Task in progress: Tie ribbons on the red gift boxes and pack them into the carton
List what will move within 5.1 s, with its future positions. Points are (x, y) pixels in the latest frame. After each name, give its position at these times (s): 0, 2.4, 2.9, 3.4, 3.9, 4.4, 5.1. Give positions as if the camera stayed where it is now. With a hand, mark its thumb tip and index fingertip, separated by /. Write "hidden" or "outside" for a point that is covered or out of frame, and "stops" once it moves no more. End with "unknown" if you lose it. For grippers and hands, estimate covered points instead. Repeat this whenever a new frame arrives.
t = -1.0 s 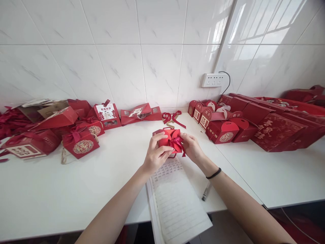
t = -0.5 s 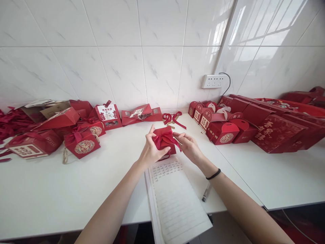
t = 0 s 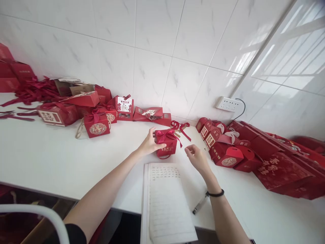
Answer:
red gift box with ribbon bow: (166, 143) outside hidden hidden hidden hidden hidden
clear pen with black cap: (200, 204) hidden hidden (221, 204) (185, 175) stops
left hand: (167, 144)/(157, 128) outside unknown

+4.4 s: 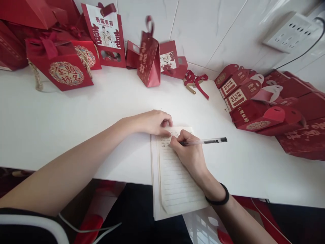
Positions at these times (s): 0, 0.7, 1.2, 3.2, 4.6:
red gift box with gold rope handle: (62, 66) (62, 66) (62, 66) (156, 82) (188, 101)
clear pen with black cap: (203, 142) (203, 141) (209, 139) (197, 133) (197, 133)
left hand: (170, 136)/(169, 129) (170, 136)/(169, 129) (170, 136)/(169, 129) (154, 91)/(154, 88) (176, 97)/(170, 109)
right hand: (173, 139)/(184, 147) (175, 141)/(187, 147) (183, 137)/(195, 145) (166, 104)/(180, 33) (205, 97)/(203, 107)

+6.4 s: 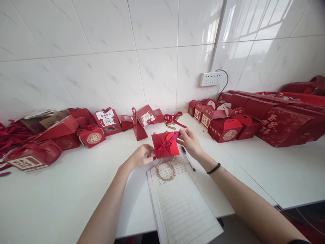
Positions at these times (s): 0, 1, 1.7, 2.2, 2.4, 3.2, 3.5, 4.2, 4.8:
red gift box with gold rope handle: (166, 145) (158, 142) (158, 142) (164, 146) stops
left hand: (151, 157)/(148, 159) (153, 140)/(153, 142) (152, 140)/(154, 141) (160, 143)/(161, 144) (162, 145)/(162, 145) unknown
right hand: (181, 127)/(181, 134) (171, 141)/(179, 144) (170, 145)/(180, 148) (169, 142)/(174, 146) (167, 145)/(168, 147) (169, 147)/(172, 148) (170, 144)/(172, 148) (172, 144)/(171, 146) (173, 143)/(175, 150)

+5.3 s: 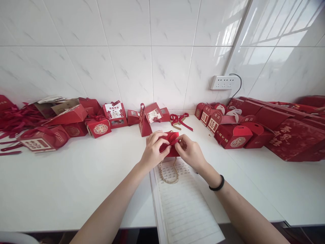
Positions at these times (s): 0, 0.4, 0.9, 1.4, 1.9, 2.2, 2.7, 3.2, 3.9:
right hand: (177, 144)/(175, 143) (176, 144)/(178, 147) (176, 144)/(174, 143) (173, 142)/(171, 145) (174, 141)/(173, 145) (172, 143)/(174, 145) (172, 143)/(176, 150) (173, 142)/(174, 148) (176, 143)/(179, 145)

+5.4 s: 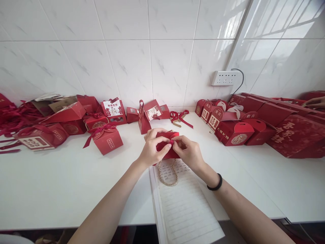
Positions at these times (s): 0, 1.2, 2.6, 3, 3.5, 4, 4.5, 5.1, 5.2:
left hand: (169, 144)/(170, 144) (169, 143)/(166, 146) (168, 141)/(170, 142) (168, 141)/(168, 143) (169, 140)/(168, 144) (165, 145)/(168, 140) (161, 140)/(160, 142) (159, 135)/(159, 134) (161, 134)/(159, 137)
right hand: (175, 143)/(172, 142) (176, 143)/(172, 143) (174, 145)/(174, 148) (172, 143)/(175, 146) (169, 147)/(170, 144) (177, 138)/(180, 145) (179, 133)/(179, 141) stops

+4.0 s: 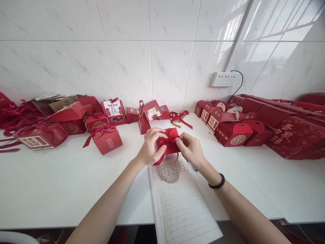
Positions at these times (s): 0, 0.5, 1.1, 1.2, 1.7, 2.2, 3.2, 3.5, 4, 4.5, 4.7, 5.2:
left hand: (164, 145)/(167, 140) (160, 140)/(159, 142) (159, 135)/(159, 134) (161, 135)/(159, 137) (159, 135)/(157, 139) (168, 142)/(168, 142) (163, 141)/(164, 143) (164, 140)/(164, 142) (167, 143)/(166, 145) (157, 136)/(156, 140) (158, 132)/(156, 137) (157, 134)/(153, 138)
right hand: (177, 138)/(179, 145) (178, 133)/(179, 141) (177, 134)/(177, 138) (177, 133)/(177, 139) (176, 134)/(176, 141) (176, 135)/(175, 141) (173, 140)/(177, 144) (173, 150)/(182, 152) (175, 140)/(179, 142) stops

